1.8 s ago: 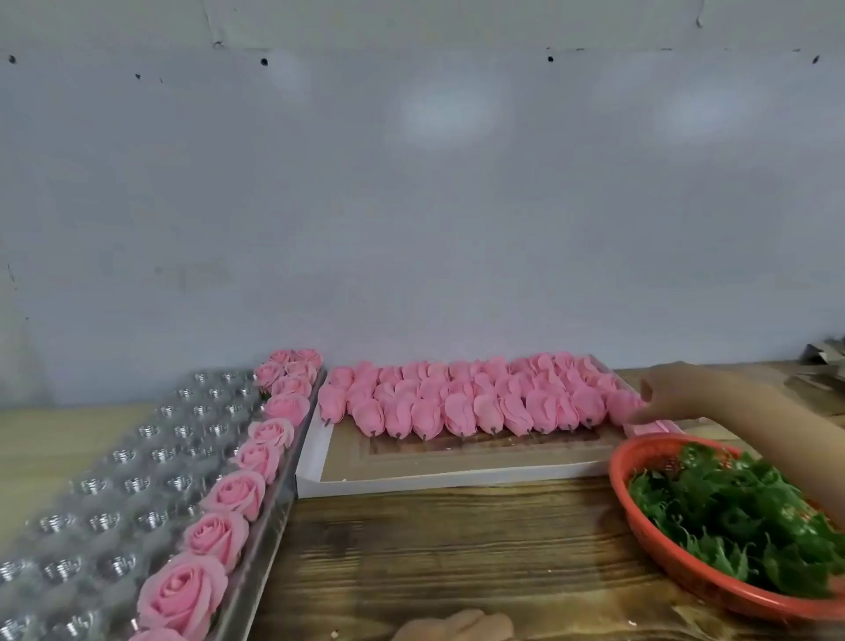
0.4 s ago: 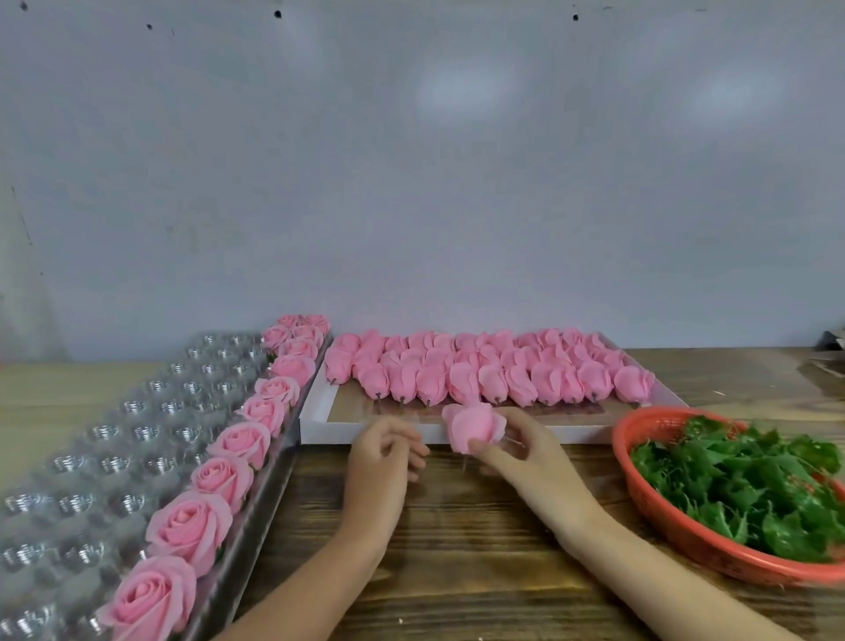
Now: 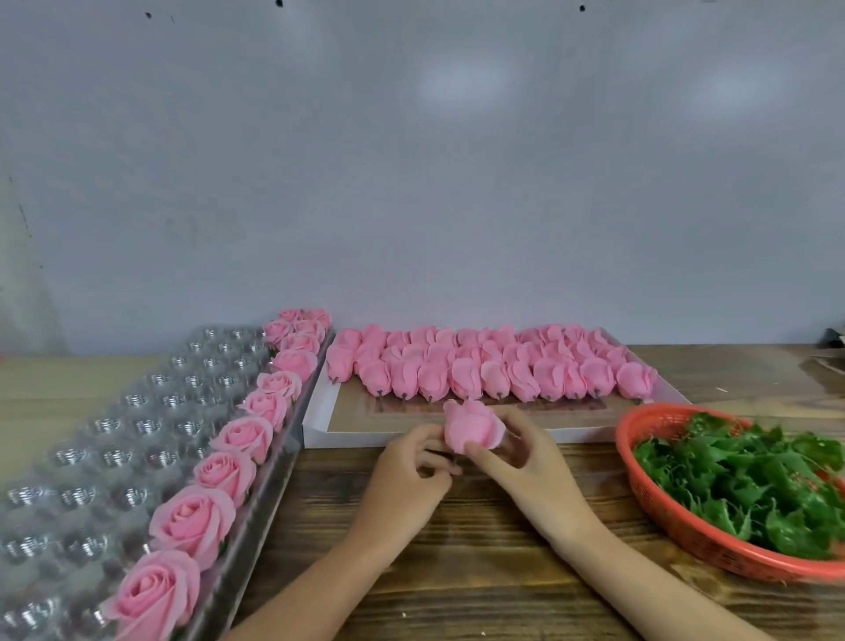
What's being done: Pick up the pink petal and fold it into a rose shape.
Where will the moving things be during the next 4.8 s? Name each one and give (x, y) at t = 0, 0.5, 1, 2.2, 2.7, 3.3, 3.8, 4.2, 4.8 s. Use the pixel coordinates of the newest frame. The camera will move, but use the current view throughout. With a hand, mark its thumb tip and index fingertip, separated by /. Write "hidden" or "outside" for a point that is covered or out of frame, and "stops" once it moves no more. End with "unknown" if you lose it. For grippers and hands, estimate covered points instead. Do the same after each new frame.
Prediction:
pink rose bud: (471, 427) (458, 439) (456, 440) (452, 455) (468, 465) (456, 462) (472, 470) (480, 475) (446, 453)
left hand: (446, 470)/(465, 429) (482, 472)/(467, 426) (471, 460)/(468, 431) (474, 463)/(474, 452) (476, 475)/(477, 443) (473, 473)/(476, 462) (495, 473)/(509, 476) (455, 499)/(467, 469) (468, 463)/(468, 452)
right hand: (463, 450)/(467, 422) (454, 459)/(461, 419) (454, 455)/(462, 417) (440, 487)/(442, 438) (440, 468)/(448, 449) (482, 424)/(480, 423) (429, 495)/(425, 434) (433, 478)/(416, 444) (445, 461)/(449, 424)

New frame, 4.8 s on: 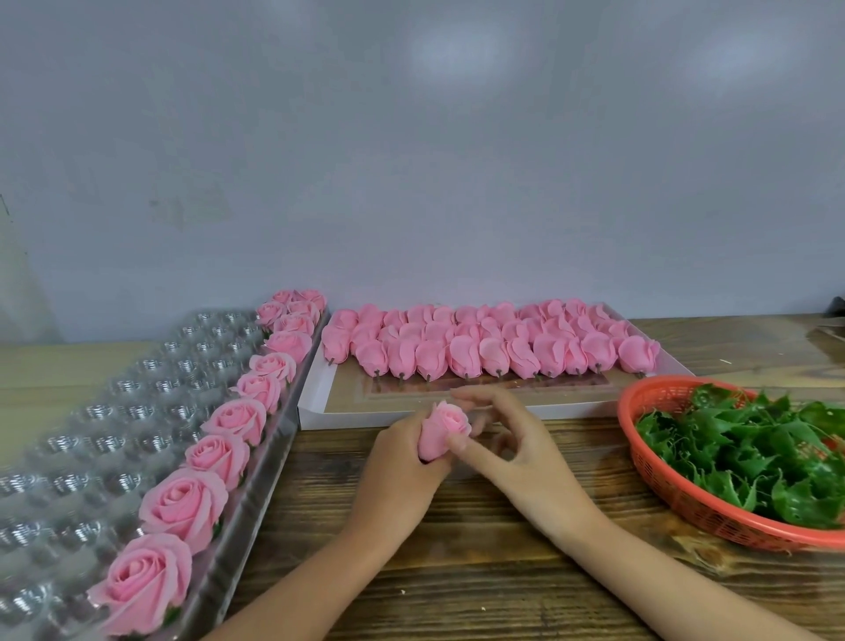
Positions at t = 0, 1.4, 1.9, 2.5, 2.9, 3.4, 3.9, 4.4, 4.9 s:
pink rose bud: (444, 431) (451, 439) (445, 443) (447, 447) (453, 449) (455, 449) (455, 450) (448, 448) (445, 449)
left hand: (467, 441)/(467, 430) (475, 440)/(475, 430) (468, 444)/(459, 460) (470, 447)/(469, 458) (482, 452)/(474, 443) (480, 455)/(461, 419) (480, 450)/(470, 438) (479, 453)/(485, 439) (481, 454)/(474, 457)
right hand: (442, 439)/(446, 402) (441, 450)/(446, 414) (438, 454)/(439, 426) (443, 452)/(437, 432) (439, 464)/(431, 431) (439, 466)/(452, 432) (440, 456)/(449, 443) (445, 443)/(446, 443) (452, 437)/(472, 447)

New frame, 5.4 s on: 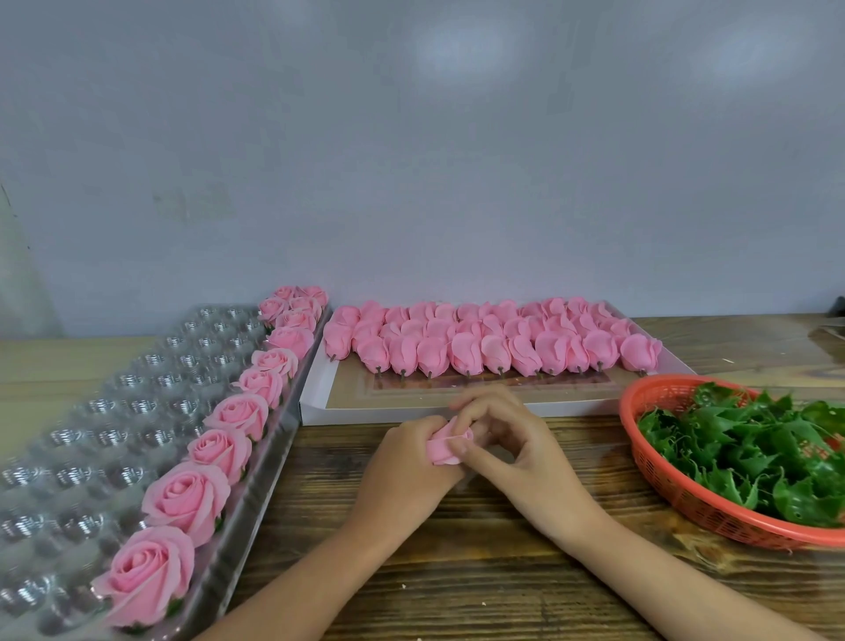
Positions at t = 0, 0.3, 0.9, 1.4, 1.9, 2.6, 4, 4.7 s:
pink rose bud: (448, 444) (442, 435) (437, 422) (439, 429) (450, 441) (460, 448) (457, 452) (456, 455)
left hand: (482, 449)/(471, 459) (465, 437)/(473, 435) (459, 424)/(463, 415) (469, 433)/(470, 424) (480, 455)/(478, 439) stops
right hand: (448, 442)/(454, 439) (435, 465)/(446, 406) (453, 434)/(445, 399) (445, 451)/(441, 406) (443, 461)/(441, 424) (445, 449)/(452, 435) (452, 436)/(457, 436) (448, 443)/(454, 447)

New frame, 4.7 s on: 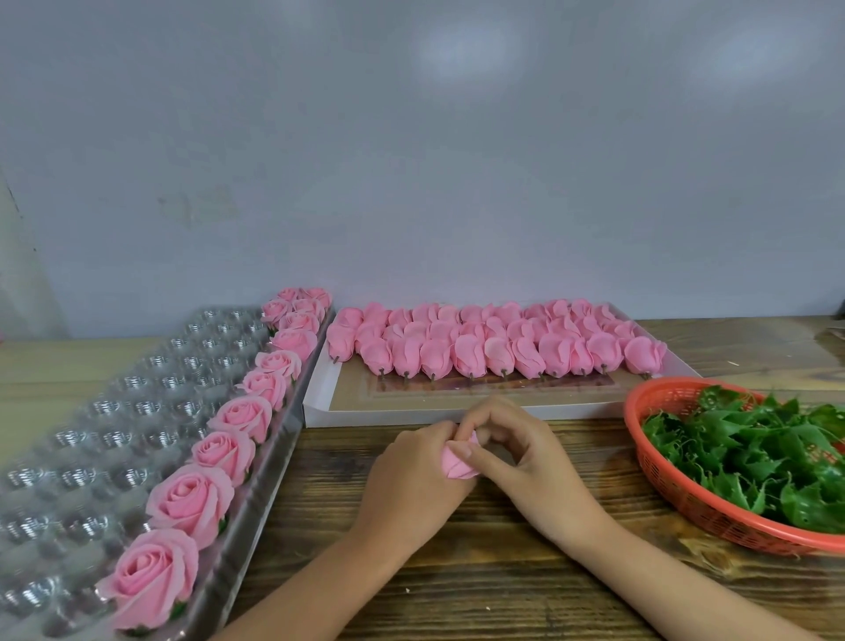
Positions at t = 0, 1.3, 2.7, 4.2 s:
pink rose bud: (459, 457) (451, 455) (451, 456) (423, 431)
left hand: (486, 457)/(481, 442) (478, 446)/(481, 441) (475, 455)/(472, 470) (454, 417)/(448, 462)
right hand: (452, 445)/(458, 449) (450, 448)/(448, 449) (443, 462)/(449, 455) (644, 355)/(659, 354)

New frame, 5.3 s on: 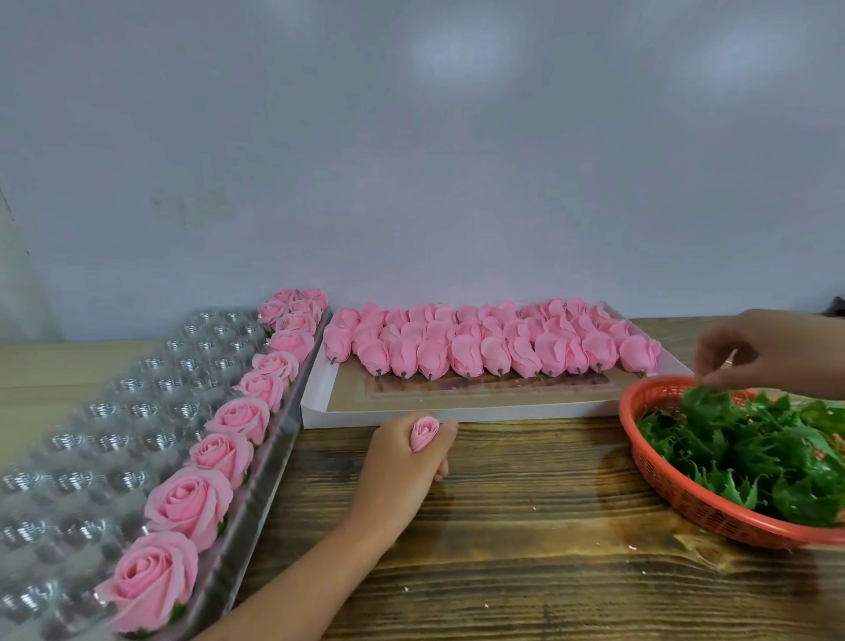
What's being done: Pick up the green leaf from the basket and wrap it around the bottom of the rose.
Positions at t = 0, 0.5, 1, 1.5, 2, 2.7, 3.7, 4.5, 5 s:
pink rose bud: (424, 434) (425, 434) (426, 435) (427, 436) (427, 437) (427, 436) (427, 436) (397, 425) (411, 434)
green plastic leaf calyx: (706, 404) (689, 377) (693, 418) hidden hidden hidden (707, 401) (509, 414) (446, 475)
left hand: (453, 417)/(448, 457) (454, 418)/(448, 458) (455, 419)/(449, 457) (457, 419)/(449, 458) (456, 420)/(450, 457) (456, 421)/(450, 458) (456, 422)/(450, 457) (417, 391)/(428, 446) (437, 403)/(446, 429)
right hand: (692, 382)/(681, 379) (687, 359)/(695, 355) (696, 394)/(700, 390) (686, 464)/(671, 432) (691, 404)/(685, 417) (705, 408)/(672, 384) (727, 431)/(691, 387) (488, 447)/(497, 422) (423, 502)/(424, 458)

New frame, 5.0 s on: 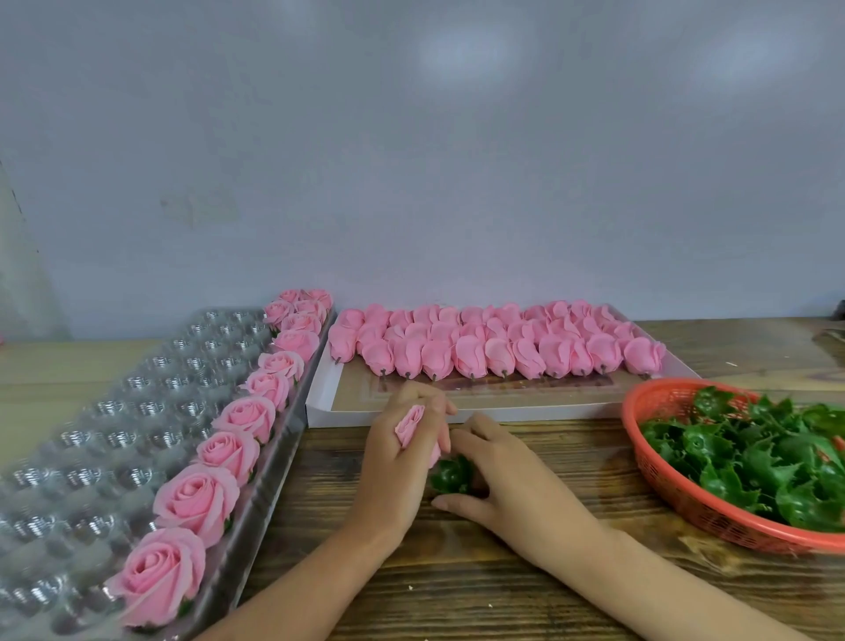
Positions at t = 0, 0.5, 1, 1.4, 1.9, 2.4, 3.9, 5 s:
pink rose bud: (416, 434) (437, 446) (435, 443) (428, 441) (430, 439) (435, 441) (468, 413) (445, 441)
green plastic leaf calyx: (450, 474) (450, 485) (455, 474) (451, 470) (447, 468) (448, 469) (471, 440) hidden
left hand: (442, 403)/(450, 429) (462, 403)/(487, 416) (459, 406)/(480, 419) (450, 400)/(467, 430) (452, 402)/(465, 440) (456, 409)/(479, 420) (467, 464)/(492, 413) (487, 454)/(474, 438)
right hand: (427, 502)/(428, 458) (418, 510)/(424, 471) (432, 490)/(430, 463) (434, 484)/(426, 461) (439, 480)/(429, 457) (443, 495)/(432, 458) (456, 443)/(461, 412) (441, 457)/(432, 429)

